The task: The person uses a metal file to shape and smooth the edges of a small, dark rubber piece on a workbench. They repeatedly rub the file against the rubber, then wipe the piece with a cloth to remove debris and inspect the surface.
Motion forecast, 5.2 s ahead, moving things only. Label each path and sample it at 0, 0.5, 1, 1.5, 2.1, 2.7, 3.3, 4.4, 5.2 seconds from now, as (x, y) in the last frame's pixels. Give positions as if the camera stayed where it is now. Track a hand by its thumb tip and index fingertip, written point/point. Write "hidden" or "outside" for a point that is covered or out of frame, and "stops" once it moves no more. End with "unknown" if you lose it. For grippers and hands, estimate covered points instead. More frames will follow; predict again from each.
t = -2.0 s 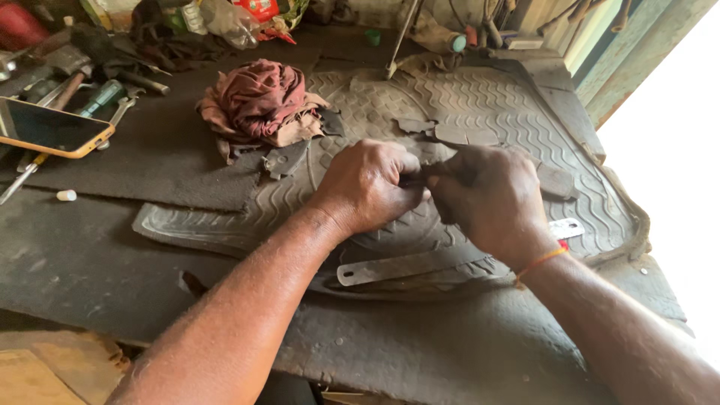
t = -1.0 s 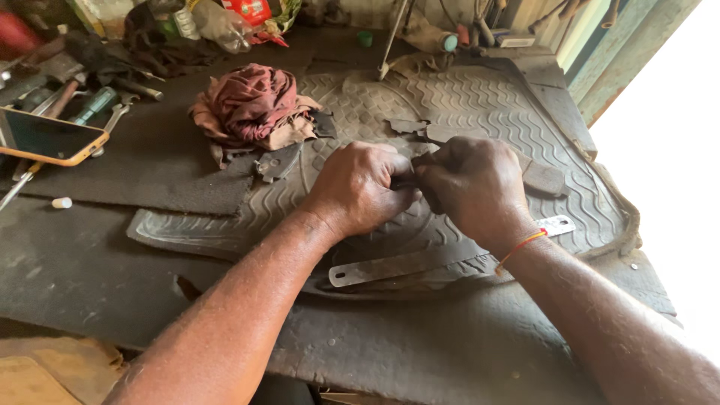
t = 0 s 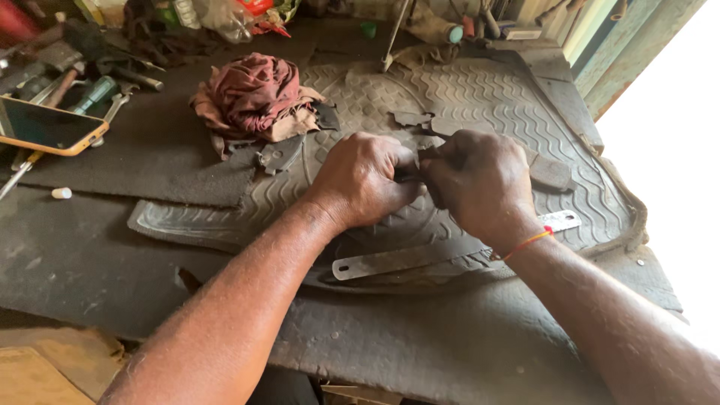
folded dark sandpaper piece: (431, 182) (430, 182) (432, 186) (434, 184) (431, 181) (436, 180) (437, 174) (432, 180) (432, 160)
left hand: (415, 183)/(413, 178) (419, 186)/(412, 175) (417, 184)/(410, 178) (421, 189)/(414, 177) (419, 183)/(412, 177) (420, 184)/(411, 175) (422, 188)/(415, 175) (416, 176)/(414, 161) (412, 192)/(409, 176)
right hand: (428, 163)/(436, 176) (427, 163)/(438, 175) (428, 166)/(432, 178) (432, 160)/(433, 172) (429, 159)/(435, 170) (433, 159)/(437, 163) (433, 158)/(439, 165) (425, 152)/(438, 169) (436, 157)/(436, 154)

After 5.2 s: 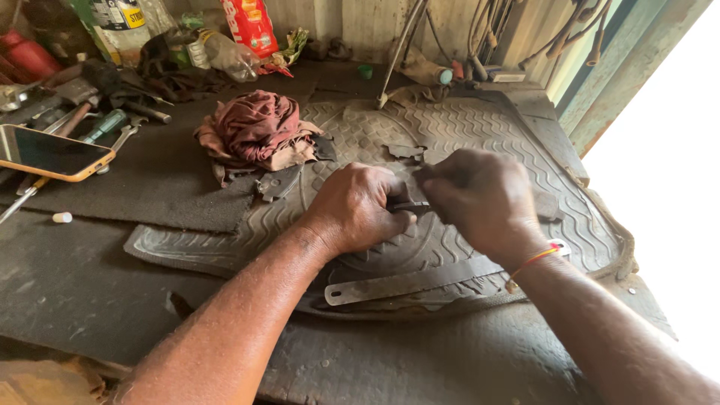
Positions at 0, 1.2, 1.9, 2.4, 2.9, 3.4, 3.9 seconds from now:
small dark brake pad: (407, 207) (408, 202) (400, 194) (399, 197) (397, 192) (401, 191) (396, 197)
long flat metal file blade: (448, 275) (448, 275) (448, 275) (452, 284) (482, 199) (477, 218) (481, 269)
folded dark sandpaper piece: (428, 186) (449, 178) (450, 181) stops
left hand: (409, 217)/(406, 203) (412, 214)/(401, 206) (405, 205)/(395, 196) (402, 206)/(391, 195) (398, 203)/(383, 205) (400, 200)/(379, 202) (392, 201)/(389, 201)
right hand: (432, 184)/(432, 182) (450, 172)/(446, 165) (455, 209)/(448, 197) (422, 324)/(417, 281) (458, 198)/(469, 184) (439, 189)/(439, 150) (433, 222)/(407, 171)

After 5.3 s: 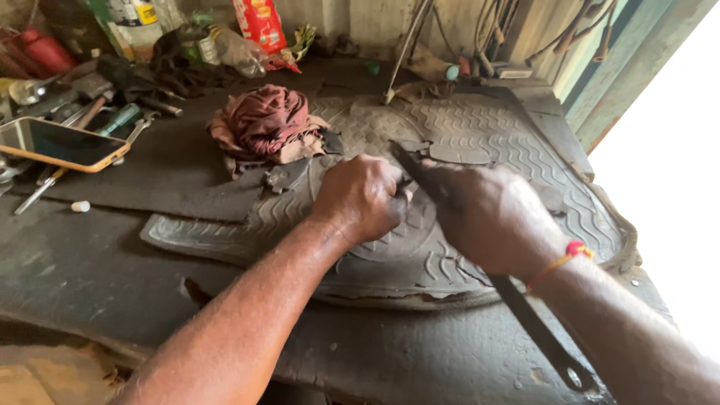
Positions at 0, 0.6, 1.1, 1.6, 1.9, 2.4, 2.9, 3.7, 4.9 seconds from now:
long flat metal file blade: (486, 261) (495, 253) (479, 262) (479, 259) (474, 264) (470, 264) (467, 265) (475, 263) (464, 259)
left hand: (406, 195)/(391, 196) (406, 192)/(396, 195) (405, 196)/(392, 195) (406, 198)/(390, 200) (403, 200)/(390, 200) (397, 197)/(389, 197) (399, 196)/(387, 197) (395, 212)/(379, 217) (397, 209)/(380, 213)
right hand: (441, 200)/(417, 169) (453, 191)/(442, 155) (431, 202)/(422, 183) (435, 204)/(424, 181) (427, 204)/(410, 175) (423, 197)/(413, 176) (413, 196)/(404, 171) (431, 198)/(423, 176) (421, 196)/(418, 164)

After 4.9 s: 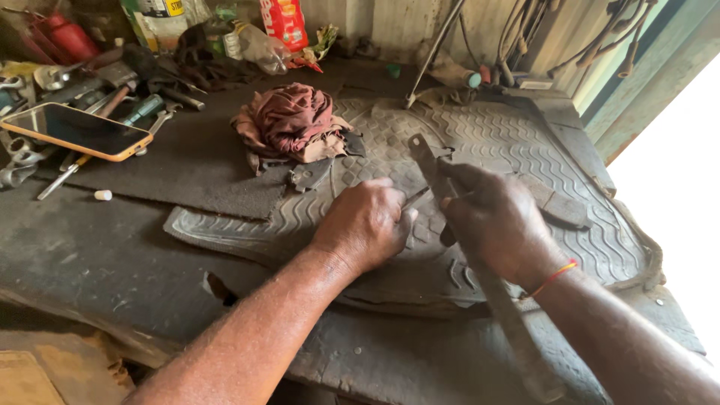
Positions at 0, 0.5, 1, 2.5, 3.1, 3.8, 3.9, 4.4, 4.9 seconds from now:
small dark brake pad: (413, 200) (408, 200) (411, 199) (424, 195) (420, 196) (416, 202) (420, 196) (420, 199) (434, 187)
long flat metal file blade: (481, 264) (481, 272) (482, 271) (475, 262) (474, 263) (472, 277) (477, 262) (480, 270) (504, 251)
left hand: (416, 212)/(398, 215) (412, 211)/(393, 214) (414, 212)/(395, 211) (431, 204)/(408, 209) (427, 205)/(404, 210) stops
right hand: (443, 200)/(439, 168) (444, 208)/(433, 181) (442, 204)/(435, 174) (451, 206)/(445, 166) (444, 203)/(439, 166) (441, 216)/(427, 170) (443, 202)/(433, 169) (442, 205)/(432, 178) (476, 195)/(473, 153)

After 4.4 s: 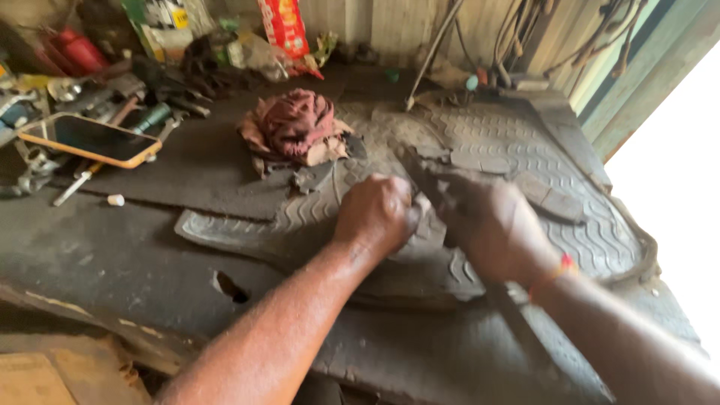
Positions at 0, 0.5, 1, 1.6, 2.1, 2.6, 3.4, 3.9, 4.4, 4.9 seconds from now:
small dark brake pad: (419, 200) (431, 189) (424, 200) (433, 191) (424, 193) (431, 189) (431, 187) (424, 191) (386, 181) (425, 180)
long flat metal file blade: (478, 268) (501, 249) (485, 256) (509, 241) (500, 246) (516, 247) stops
left hand: (422, 203)/(401, 210) (423, 205)/(405, 210) (428, 206)/(406, 210) (428, 205)/(407, 209) (427, 205)/(404, 209) (423, 207)/(403, 209) (421, 208)/(400, 209) (416, 207)/(396, 209) (372, 149)/(380, 154) (434, 200)/(429, 172)
right hand: (439, 205)/(429, 180) (472, 195)/(468, 155) (451, 202)/(440, 169) (478, 186)/(471, 152) (462, 196)/(448, 162) (479, 188)/(469, 163) (477, 192)/(466, 163) (477, 205)/(469, 175) (477, 195)/(473, 164) (480, 188)/(478, 164)

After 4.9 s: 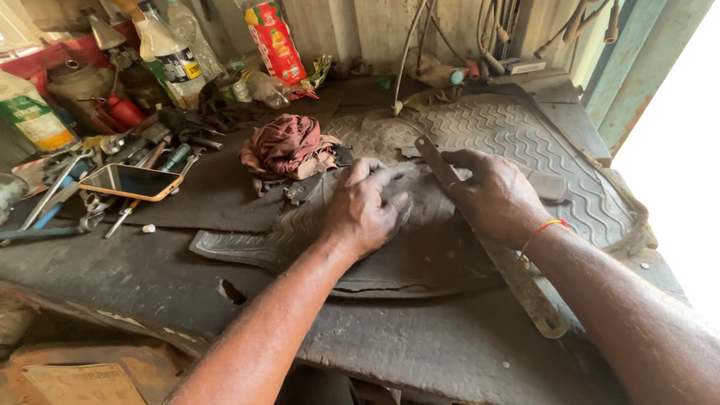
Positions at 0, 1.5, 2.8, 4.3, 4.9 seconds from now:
small dark brake pad: (396, 180) (389, 202) (382, 213) (390, 213) (391, 215)
long flat metal file blade: (487, 235) (447, 252) (491, 133) (499, 178) (531, 164)
left hand: (405, 198)/(400, 172) (393, 208)/(379, 212) (374, 205)/(377, 183) (391, 234)/(386, 181) (392, 235)/(381, 189)
right hand: (444, 181)/(447, 158) (406, 209)/(398, 175) (497, 118)/(524, 72) (436, 194)/(442, 184) (439, 203)/(437, 197)

